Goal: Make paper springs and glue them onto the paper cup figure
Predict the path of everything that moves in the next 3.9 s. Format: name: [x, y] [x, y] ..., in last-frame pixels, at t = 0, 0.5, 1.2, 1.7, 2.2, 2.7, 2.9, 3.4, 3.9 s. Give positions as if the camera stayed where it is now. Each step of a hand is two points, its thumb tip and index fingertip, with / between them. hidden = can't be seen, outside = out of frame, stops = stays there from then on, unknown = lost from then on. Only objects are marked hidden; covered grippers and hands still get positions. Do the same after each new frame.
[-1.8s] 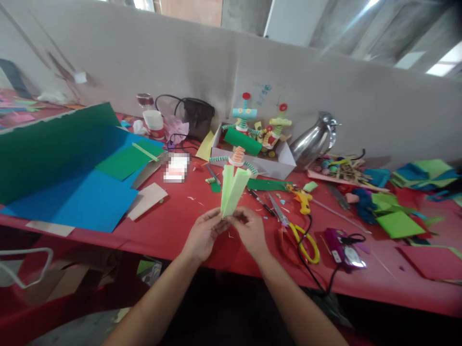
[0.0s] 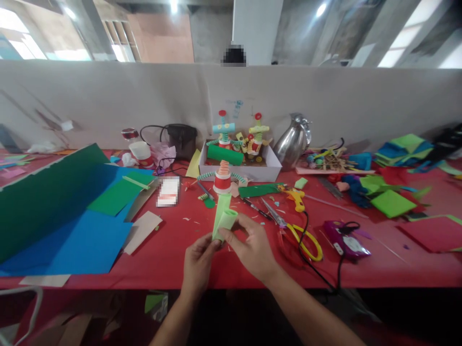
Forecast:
long light green folded paper strip: [224, 218] [230, 217] [228, 235] [216, 236] [218, 239] [215, 239] [213, 240] [210, 236] [215, 236]
left hand: [221, 240]/[222, 233] [220, 240]/[223, 239] [210, 239]/[210, 231] [216, 229]/[216, 229] [199, 219]/[203, 218] [195, 216]/[199, 214] [192, 216]/[195, 215] [190, 211]/[196, 207] [204, 214]/[206, 214]
right hand: [222, 227]/[221, 230] [232, 214]/[233, 212] [242, 229]/[243, 224] [228, 244]/[230, 250] [228, 249]/[228, 258] [226, 252]/[225, 257] [224, 252]/[223, 258] [224, 252]/[219, 252] [226, 251]/[225, 263]

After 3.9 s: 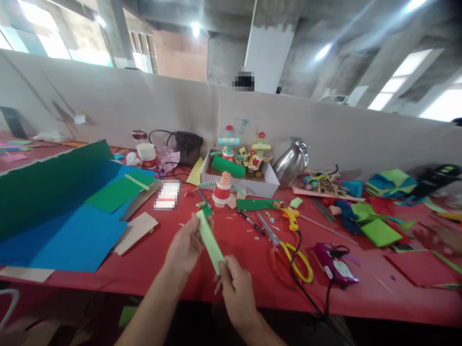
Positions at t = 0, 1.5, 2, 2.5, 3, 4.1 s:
long light green folded paper strip: [211, 244] [221, 266] [218, 278] [215, 288] [218, 258] [215, 245]
left hand: [203, 221]/[205, 221] [206, 265]/[206, 278] [203, 278]/[204, 285] [204, 289]/[200, 298] [207, 258]/[202, 270] [202, 244]/[201, 241]
right hand: [221, 261]/[218, 274] [235, 247]/[236, 257] [226, 274]/[230, 284] [227, 284]/[234, 298] [231, 252]/[237, 258] [231, 248]/[230, 248]

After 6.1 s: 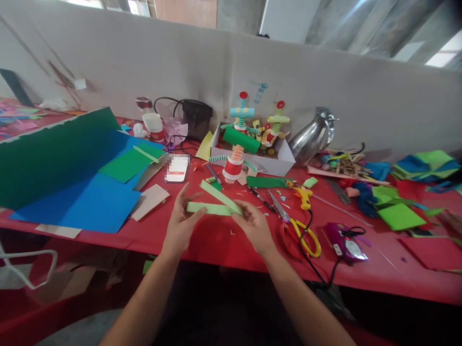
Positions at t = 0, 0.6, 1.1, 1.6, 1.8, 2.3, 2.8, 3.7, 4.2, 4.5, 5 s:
long light green folded paper strip: [220, 206] [241, 210] [237, 214] [224, 211] [219, 212] [215, 207] [216, 199] [220, 205] stops
large blue paper sheet: [85, 197] [85, 197] [85, 197] [85, 197] [85, 197] [85, 197] [80, 199] [83, 182] [71, 182] [68, 182] [73, 183]
left hand: [205, 208]/[191, 185] [206, 224]/[207, 216] [213, 217]/[213, 223] [199, 208]/[206, 203] [208, 224]/[216, 216] [224, 228]/[228, 214] [132, 222]/[126, 202] [43, 203]/[44, 193] [19, 205]/[16, 193] [14, 206]/[10, 193] [14, 206]/[9, 195]
right hand: [232, 214]/[233, 202] [246, 205]/[243, 207] [240, 210]/[240, 211] [256, 213]/[262, 202] [260, 211]/[264, 205] [245, 218]/[240, 213] [237, 210]/[235, 204] [122, 230]/[125, 226] [94, 220]/[91, 219] [108, 212]/[109, 212] [105, 207]/[108, 201]

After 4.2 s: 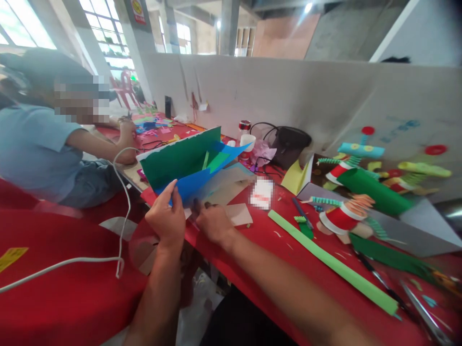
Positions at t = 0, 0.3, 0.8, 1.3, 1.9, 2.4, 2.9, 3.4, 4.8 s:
large peach paper sheet: [230, 188] [230, 188] [233, 183] [231, 182] [229, 228] [286, 327] [313, 329] [308, 287] [314, 284]
large blue paper sheet: [199, 179] [197, 178] [199, 180] [199, 180] [208, 181] [202, 192] stops
left hand: [176, 190]/[175, 180] [174, 190]/[174, 179] [175, 190]/[173, 180] [176, 191]/[175, 182] [184, 196]/[183, 187] [246, 280]/[257, 248] [257, 305]/[280, 286] [249, 273]/[243, 266] [256, 247]/[253, 240]
right hand: [201, 215]/[196, 212] [209, 211]/[207, 210] [209, 207]/[210, 200] [219, 202]/[213, 198] [273, 239]/[258, 244] [381, 339]/[375, 343] outside outside/[408, 338] outside/[379, 331]

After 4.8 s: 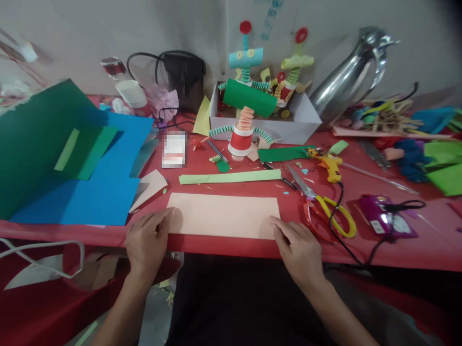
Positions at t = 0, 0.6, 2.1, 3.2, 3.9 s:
left hand: [169, 216]/[171, 209] [168, 217]/[172, 211] [203, 246]/[208, 220] [200, 230]/[201, 232] [196, 224]/[189, 227]
right hand: [276, 227]/[271, 217] [276, 232]/[271, 219] [267, 240]/[231, 240] [261, 230]/[262, 233] [269, 224]/[271, 228]

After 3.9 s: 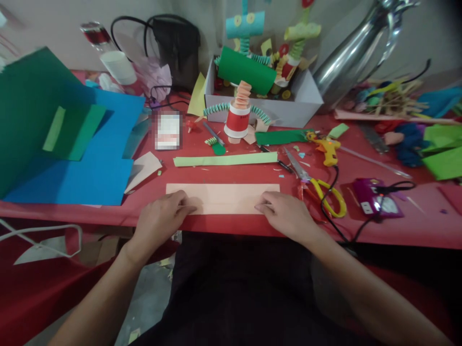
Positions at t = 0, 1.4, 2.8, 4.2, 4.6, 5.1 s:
long light green folded paper strip: [225, 160] [225, 160] [225, 160] [211, 163] [214, 162] [215, 164]
left hand: [190, 205]/[184, 208] [184, 199]/[184, 201] [186, 215]/[191, 213] [189, 171]/[194, 170] [192, 170]/[200, 168] [188, 171]/[201, 170]
right hand: [262, 205]/[263, 209] [271, 197]/[265, 196] [265, 216]/[259, 217] [244, 171]/[235, 174] [236, 165]/[236, 170] [236, 157]/[237, 163]

